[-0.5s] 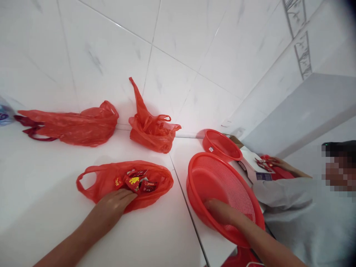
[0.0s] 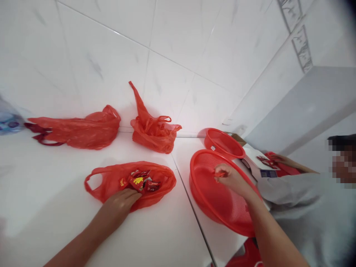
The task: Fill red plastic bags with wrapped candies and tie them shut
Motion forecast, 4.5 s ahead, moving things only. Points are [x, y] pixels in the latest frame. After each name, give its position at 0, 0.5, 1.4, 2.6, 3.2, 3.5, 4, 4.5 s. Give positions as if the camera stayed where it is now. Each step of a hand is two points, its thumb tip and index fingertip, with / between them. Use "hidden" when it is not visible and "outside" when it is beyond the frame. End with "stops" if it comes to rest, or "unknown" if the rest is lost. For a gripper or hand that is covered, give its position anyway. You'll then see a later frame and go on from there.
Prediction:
red wrapped candy: [220, 174] [148, 186] hidden hidden hidden hidden hidden hidden
left hand: [132, 200]/[143, 196] [136, 206]/[142, 206] [106, 179]/[112, 163] unknown
right hand: [220, 178]/[219, 178] [155, 188]/[146, 190] unknown

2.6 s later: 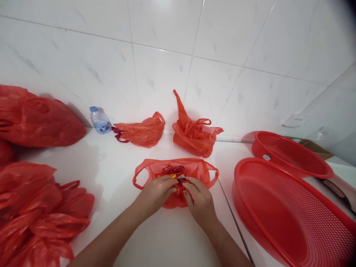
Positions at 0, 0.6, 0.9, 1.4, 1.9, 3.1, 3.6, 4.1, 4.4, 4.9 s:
handful of wrapped candies: [175, 177] [179, 179] [178, 178] [177, 177] [178, 178] [174, 179] [176, 179] [178, 176] [179, 182] [181, 182]
right hand: [191, 190]/[182, 184] [193, 187]/[190, 176] [187, 187]/[189, 173] [184, 189]/[184, 187] [187, 186]/[188, 184] [192, 184]/[185, 181] [192, 192]/[179, 184] [191, 184]/[187, 176] stops

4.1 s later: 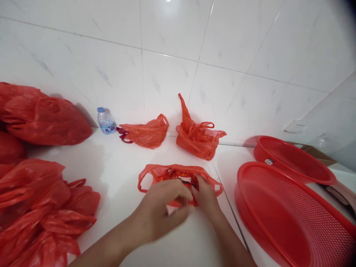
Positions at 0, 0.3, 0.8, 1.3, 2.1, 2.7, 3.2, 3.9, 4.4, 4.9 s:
red plastic bag: [180, 184] [181, 187] [181, 187] [179, 188] [179, 188] [179, 189] [180, 189] [180, 189] [185, 187] [184, 176]
handful of wrapped candies: [181, 178] [182, 183] [185, 183] [183, 184] [184, 185] [181, 185] [182, 188] [181, 188] [182, 180] hidden
left hand: [179, 188]/[180, 186] [179, 190]/[182, 191] [178, 192]/[183, 183] [174, 185]/[176, 180] [175, 189]/[179, 183] [172, 189]/[171, 194] [172, 189]/[177, 189] [157, 188]/[164, 178] [147, 156]/[140, 134] [150, 129]/[146, 104]
right hand: [194, 186]/[191, 178] [194, 189]/[191, 177] [197, 190]/[190, 178] [196, 190]/[192, 187] [195, 195]/[190, 192] [191, 197]/[189, 196] [193, 191]/[191, 186] [205, 190]/[201, 179] [235, 173]/[232, 177] [251, 146]/[245, 148]

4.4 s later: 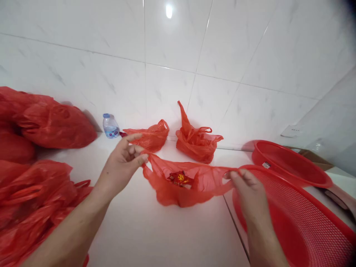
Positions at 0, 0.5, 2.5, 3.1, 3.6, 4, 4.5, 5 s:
red plastic bag: [182, 185] [181, 174] [177, 185] [173, 186] [176, 189] stops
left hand: [149, 156]/[143, 138] [152, 132]/[149, 112] [169, 166]/[172, 168] [171, 167]/[169, 169] [176, 170]/[174, 162] [167, 163]/[170, 167] [169, 167]/[169, 163] [171, 167]/[171, 169]
right hand: [229, 173]/[226, 177] [240, 148]/[235, 149] unknown

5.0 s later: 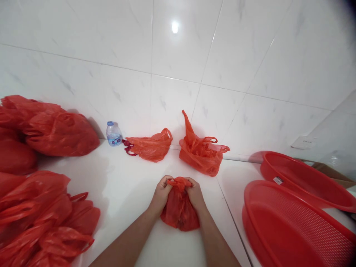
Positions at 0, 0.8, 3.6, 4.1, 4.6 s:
left hand: [174, 181]/[175, 182] [158, 214]/[158, 222] [114, 180]/[110, 163] [176, 191]/[180, 185] [170, 180]/[173, 185]
right hand: [184, 186]/[181, 182] [199, 181]/[199, 178] [196, 182]/[193, 183] [204, 152]/[200, 153] [199, 140]/[197, 139]

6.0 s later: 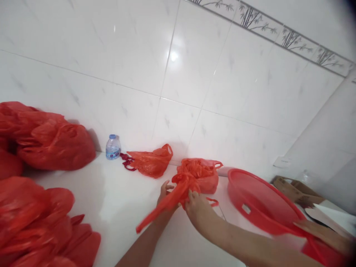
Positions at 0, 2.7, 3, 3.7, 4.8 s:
red plastic bag: [179, 193] [184, 237] [190, 239] [187, 228] [182, 227]
right hand: [194, 207]/[189, 206] [204, 231]/[205, 234] [212, 218]/[204, 223] [198, 223]/[196, 206] outside

